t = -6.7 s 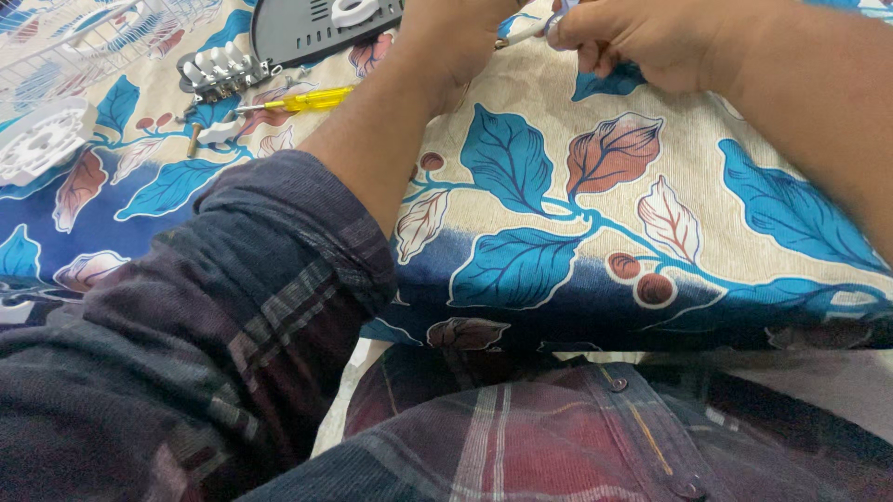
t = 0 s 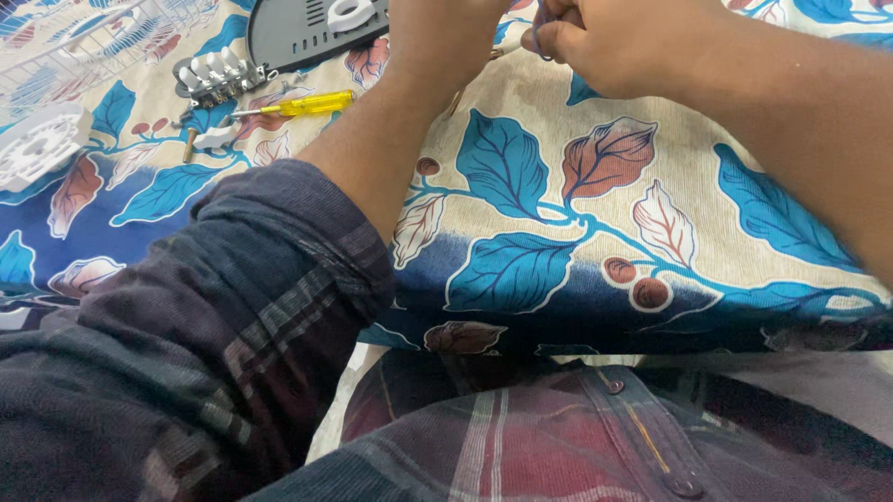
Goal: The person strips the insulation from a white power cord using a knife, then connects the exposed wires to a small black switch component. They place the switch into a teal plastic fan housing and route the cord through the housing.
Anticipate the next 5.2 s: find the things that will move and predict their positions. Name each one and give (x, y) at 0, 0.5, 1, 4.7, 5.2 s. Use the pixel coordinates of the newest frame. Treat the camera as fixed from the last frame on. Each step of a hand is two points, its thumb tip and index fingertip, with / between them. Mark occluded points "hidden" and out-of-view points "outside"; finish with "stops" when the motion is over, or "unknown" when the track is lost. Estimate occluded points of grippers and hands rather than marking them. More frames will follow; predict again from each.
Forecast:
small blue-handled scissors: (540, 33) (534, 24) (542, 22) (545, 24) (587, 34)
right hand: (545, 39)/(549, 45) (530, 43)/(558, 48) (534, 43)/(557, 64) (533, 12)/(536, 39) (604, 18)/(614, 20)

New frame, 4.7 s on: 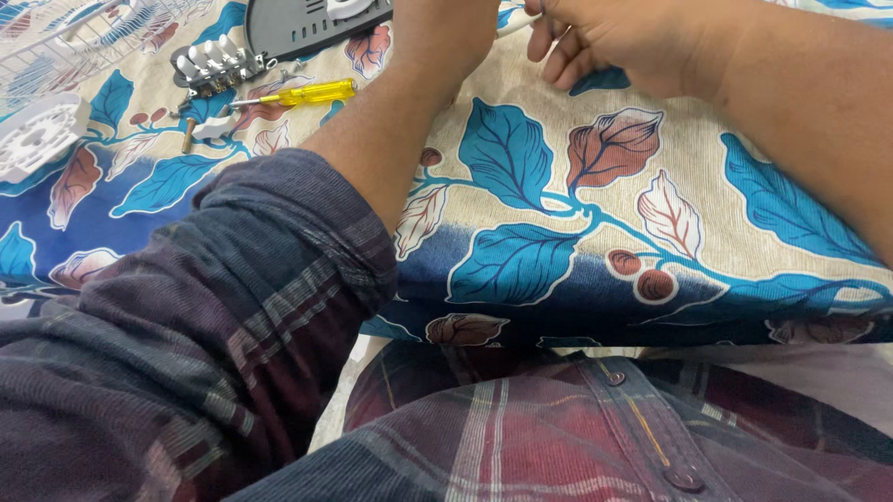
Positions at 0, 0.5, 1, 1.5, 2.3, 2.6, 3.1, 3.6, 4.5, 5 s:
white power cord with colored wires: hidden (516, 33) (516, 33) (512, 38) (505, 38) (502, 36) stops
small blue-handled scissors: (543, 11) (586, 22) (618, 29) (558, 11) (535, 18) (531, 16) stops
right hand: outside/(534, 28) (604, 6)/(614, 7) (618, 28)/(622, 7) (549, 53)/(569, 32) (533, 45)/(561, 34) (532, 40)/(548, 36) (529, 38)/(542, 30) (522, 40)/(537, 29) (524, 57)/(546, 31) (528, 52)/(547, 40)

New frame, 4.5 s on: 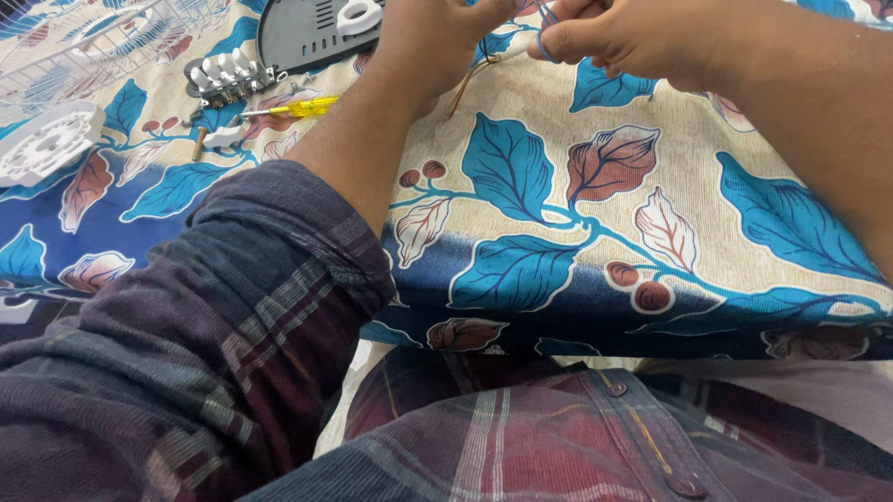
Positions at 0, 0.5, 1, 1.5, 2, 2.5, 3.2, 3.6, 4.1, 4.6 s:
left hand: outside/(500, 0) outside/(501, 10) outside/(502, 7) outside outside/(511, 11) outside/(508, 6) outside/(512, 11) stops
right hand: (542, 64)/(563, 39) (545, 60)/(563, 48) (547, 55)/(560, 44) (549, 55)/(563, 46) (560, 47)/(553, 42) (563, 46)/(559, 41) (553, 51)/(575, 35) (552, 59)/(565, 42) stops

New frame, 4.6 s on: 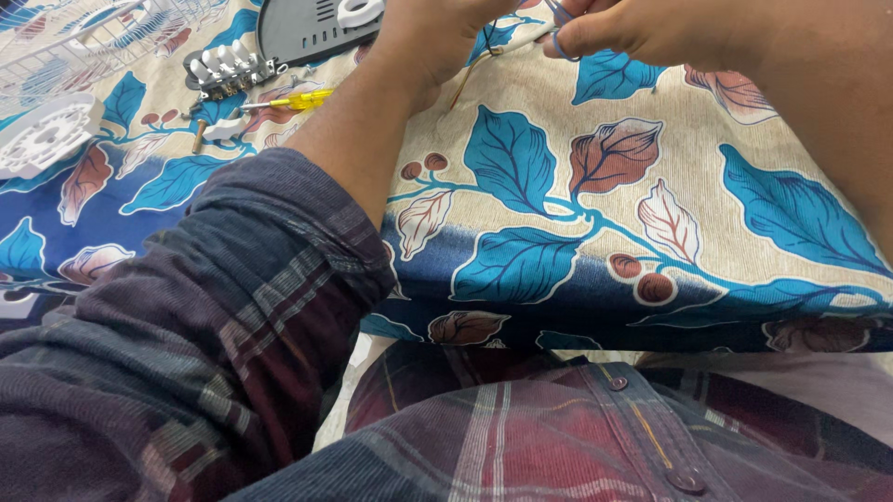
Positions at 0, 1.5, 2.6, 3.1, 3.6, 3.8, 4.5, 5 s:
white power cord with colored wires: (523, 42) (541, 32) (534, 54) (561, 41) (557, 71) (535, 70) (527, 65) (479, 54)
left hand: outside/(512, 11) (536, 27)/(522, 35) (515, 22)/(506, 19) (514, 16)/(511, 33) (506, 79)/(511, 44) (506, 104)/(506, 80) (486, 94)/(478, 90) (342, 108)/(342, 98)
right hand: (556, 61)/(566, 42) (586, 26)/(590, 33) (622, 37)/(648, 24) (527, 76)/(550, 43) (556, 83)/(545, 63) (555, 69)/(548, 59) (540, 38)/(546, 26) (496, 64)/(513, 38)

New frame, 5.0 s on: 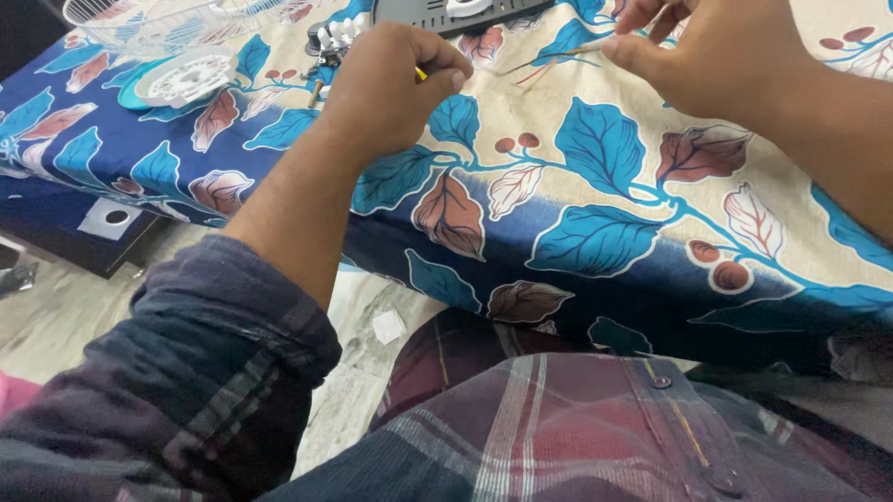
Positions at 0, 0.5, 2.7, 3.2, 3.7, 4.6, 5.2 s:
white power cord with colored wires: (592, 46) (570, 52) (680, 57) (675, 59) (668, 66) (681, 61) (684, 62)
black switch assembly with white buttons: (339, 39) (339, 39) hidden hidden hidden (604, 26) (632, 33)
left hand: (457, 79)/(457, 70) (317, 62)/(305, 54) unknown
right hand: (607, 56)/(627, 35) (545, 81)/(560, 40) (684, 19)/(667, 39) (697, 23)/(686, 47) (686, 42)/(661, 31) (714, 38)/(691, 50) (696, 22)/(693, 56)

